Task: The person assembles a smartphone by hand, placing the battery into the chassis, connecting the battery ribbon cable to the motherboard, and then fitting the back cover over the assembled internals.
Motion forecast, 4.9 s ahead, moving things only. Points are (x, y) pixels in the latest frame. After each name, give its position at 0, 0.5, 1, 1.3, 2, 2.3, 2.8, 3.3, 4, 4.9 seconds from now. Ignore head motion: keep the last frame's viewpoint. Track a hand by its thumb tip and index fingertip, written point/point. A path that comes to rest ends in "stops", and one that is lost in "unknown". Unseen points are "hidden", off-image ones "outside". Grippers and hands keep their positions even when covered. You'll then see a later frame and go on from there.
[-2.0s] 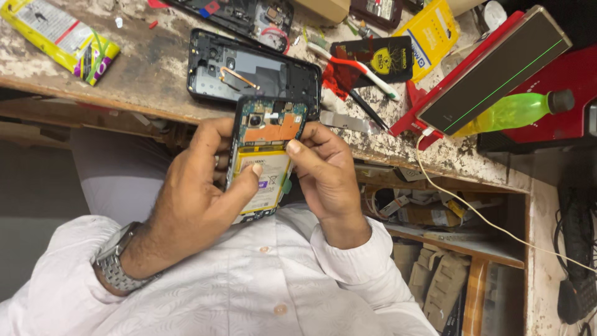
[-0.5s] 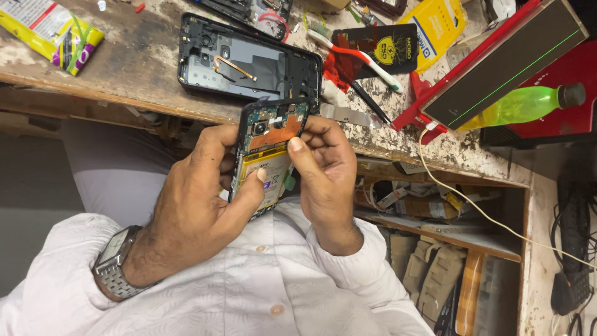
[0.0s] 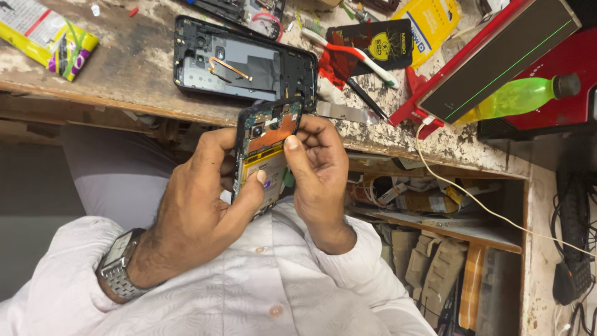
opened smartphone with yellow-edged battery: (265, 159) (265, 158) (264, 161) (264, 161) (263, 167) (265, 169) (259, 169) (272, 177) (114, 114) (118, 113)
left hand: (261, 177)/(247, 134) (262, 177)/(248, 135) (259, 177)/(245, 136) (261, 177)/(245, 137) (255, 178)/(247, 136) (252, 183)/(249, 141) (247, 181)/(247, 145) (260, 199)/(264, 150) (125, 137)/(85, 94) (137, 140)/(97, 87)
right hand: (291, 140)/(293, 120) (291, 136)/(288, 124) (293, 142)/(287, 127) (291, 142)/(289, 129) (285, 158)/(278, 127) (287, 161)/(282, 135) (273, 166)/(268, 135) (269, 175)/(292, 163) (315, 131)/(318, 123) (312, 135)/(316, 126)

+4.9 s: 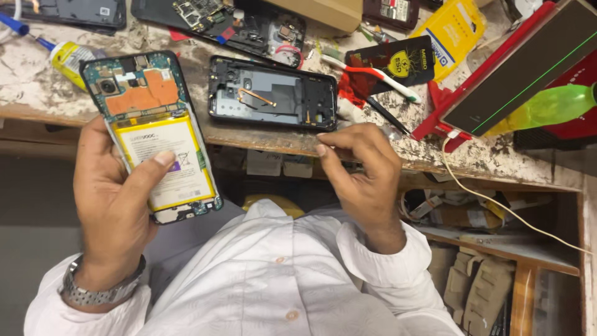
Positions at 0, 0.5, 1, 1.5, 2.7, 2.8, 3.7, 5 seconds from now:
opened smartphone with yellow-edged battery: (152, 137) (218, 156) (195, 158) (195, 156) (191, 151) (198, 150) (254, 155) (256, 153)
thin orange ribbon cable: (257, 97) (261, 95) (264, 93) hidden hidden hidden (276, 150) (262, 161)
left hand: (167, 160)/(136, 117) (220, 176)/(199, 127) (201, 168)/(176, 128) (196, 172)/(174, 130) (195, 165)/(169, 121) (205, 165)/(179, 118) (253, 167)/(268, 147) (265, 178)/(268, 168)
right hand: (323, 147)/(326, 138) (235, 174)/(228, 135) (284, 95)/(284, 83) (253, 81)/(251, 70) (278, 70)/(285, 64) (291, 56)/(297, 43) (292, 153)/(308, 136) (276, 178)/(287, 166)

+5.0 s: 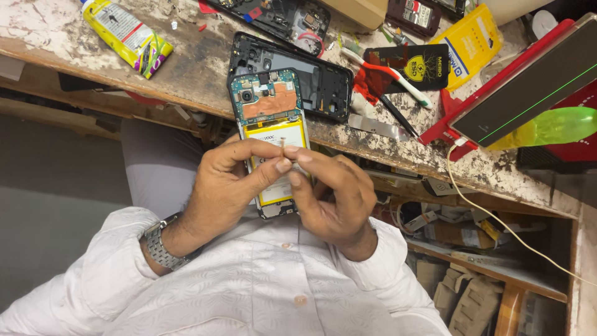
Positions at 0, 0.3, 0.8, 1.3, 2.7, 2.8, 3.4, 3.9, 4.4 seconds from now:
opened smartphone with yellow-edged battery: (274, 142) (273, 143) (271, 141) (271, 145) (268, 136) (268, 137) (265, 131) (266, 130) (269, 124)
thin orange ribbon cable: (283, 149) (287, 158) (292, 157) (326, 158) hidden hidden hidden hidden hidden
left hand: (280, 167)/(284, 158) (283, 168)/(286, 160) (282, 169)/(285, 152) (266, 144)/(260, 103) (257, 142)/(254, 114) (256, 141)/(254, 114) (222, 136)/(255, 112) (226, 142)/(259, 113) (232, 154)/(257, 110)
right hand: (294, 168)/(309, 156) (292, 167)/(303, 154) (300, 163)/(307, 156) (338, 144)/(343, 137) (274, 165)/(274, 151) (276, 165)/(272, 150) (275, 174)/(253, 152) (276, 173)/(257, 152) (285, 178)/(261, 145)

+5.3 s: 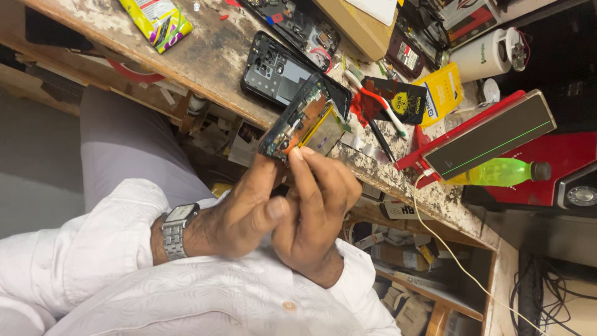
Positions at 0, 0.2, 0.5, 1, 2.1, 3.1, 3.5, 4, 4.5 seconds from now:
opened smartphone with yellow-edged battery: (306, 123) (306, 117) (305, 116) (307, 119) (307, 116) (310, 126) (293, 134) (300, 130) (280, 129)
thin orange ribbon cable: hidden hidden hidden hidden hidden (302, 149) (286, 148) (290, 150) (271, 147)
left hand: (280, 205)/(299, 132) (274, 187)/(302, 127) (275, 189)/(303, 126) (275, 193)/(303, 129) (267, 176)/(300, 122) (288, 152)/(298, 113) (289, 161)/(287, 102) (274, 163)/(293, 104) (261, 148)/(273, 100)
right hand: (289, 190)/(297, 153) (297, 180)/(298, 149) (297, 182)/(300, 150) (304, 180)/(298, 149) (304, 180)/(299, 149) (328, 171)/(325, 149) (324, 174)/(342, 140) (293, 174)/(304, 160) (301, 185)/(314, 169)

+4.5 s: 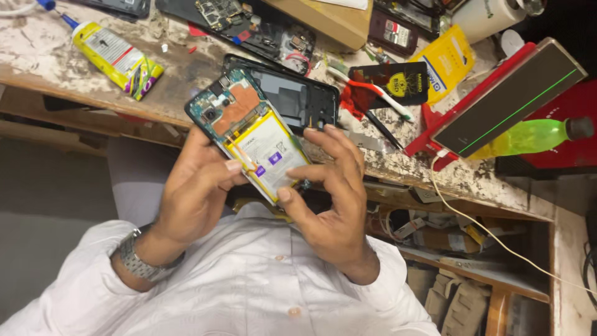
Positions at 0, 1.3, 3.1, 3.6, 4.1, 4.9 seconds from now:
opened smartphone with yellow-edged battery: (252, 136) (256, 129) hidden hidden (245, 123) (194, 109)
thin orange ribbon cable: (246, 157) (250, 148) hidden hidden hidden (169, 123)
right hand: (285, 189)/(294, 171) (263, 168)/(288, 119) unknown

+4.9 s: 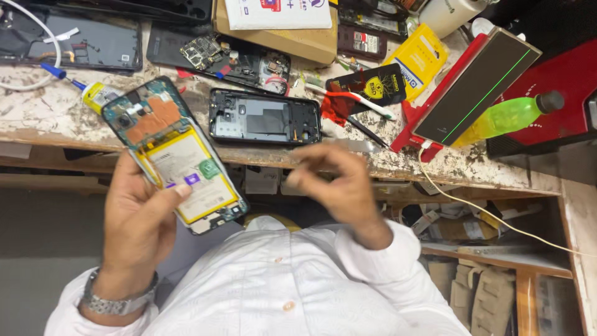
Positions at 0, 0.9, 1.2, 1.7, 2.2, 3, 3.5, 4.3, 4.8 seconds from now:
opened smartphone with yellow-edged battery: (175, 156) (170, 161) (174, 160) (187, 165) (205, 162) (194, 170) (188, 175) (190, 177) (242, 183)
thin orange ribbon cable: (155, 172) (149, 174) (156, 174) (168, 174) (171, 174) (174, 175) (170, 178) (172, 180) (224, 184)
black plastic phone midframe: (266, 118) (275, 127) (277, 124) (322, 71) (308, 82) (362, 84) (364, 64) (321, 79) (316, 175)
left hand: (183, 189)/(167, 139) (179, 192)/(161, 141) (182, 192)/(166, 144) (192, 192)/(180, 151) (205, 191)/(197, 143) (186, 192)/(184, 149) (186, 204)/(181, 155) (179, 200)/(182, 155) (207, 181)/(233, 162)
right hand: (291, 181)/(292, 158) (300, 142)/(301, 133) (320, 128)/(320, 119) (354, 97)/(345, 92) (344, 109)/(335, 89) (407, 91)/(414, 82) (410, 81)/(425, 56) (378, 88)/(382, 73) (329, 115)/(333, 100)

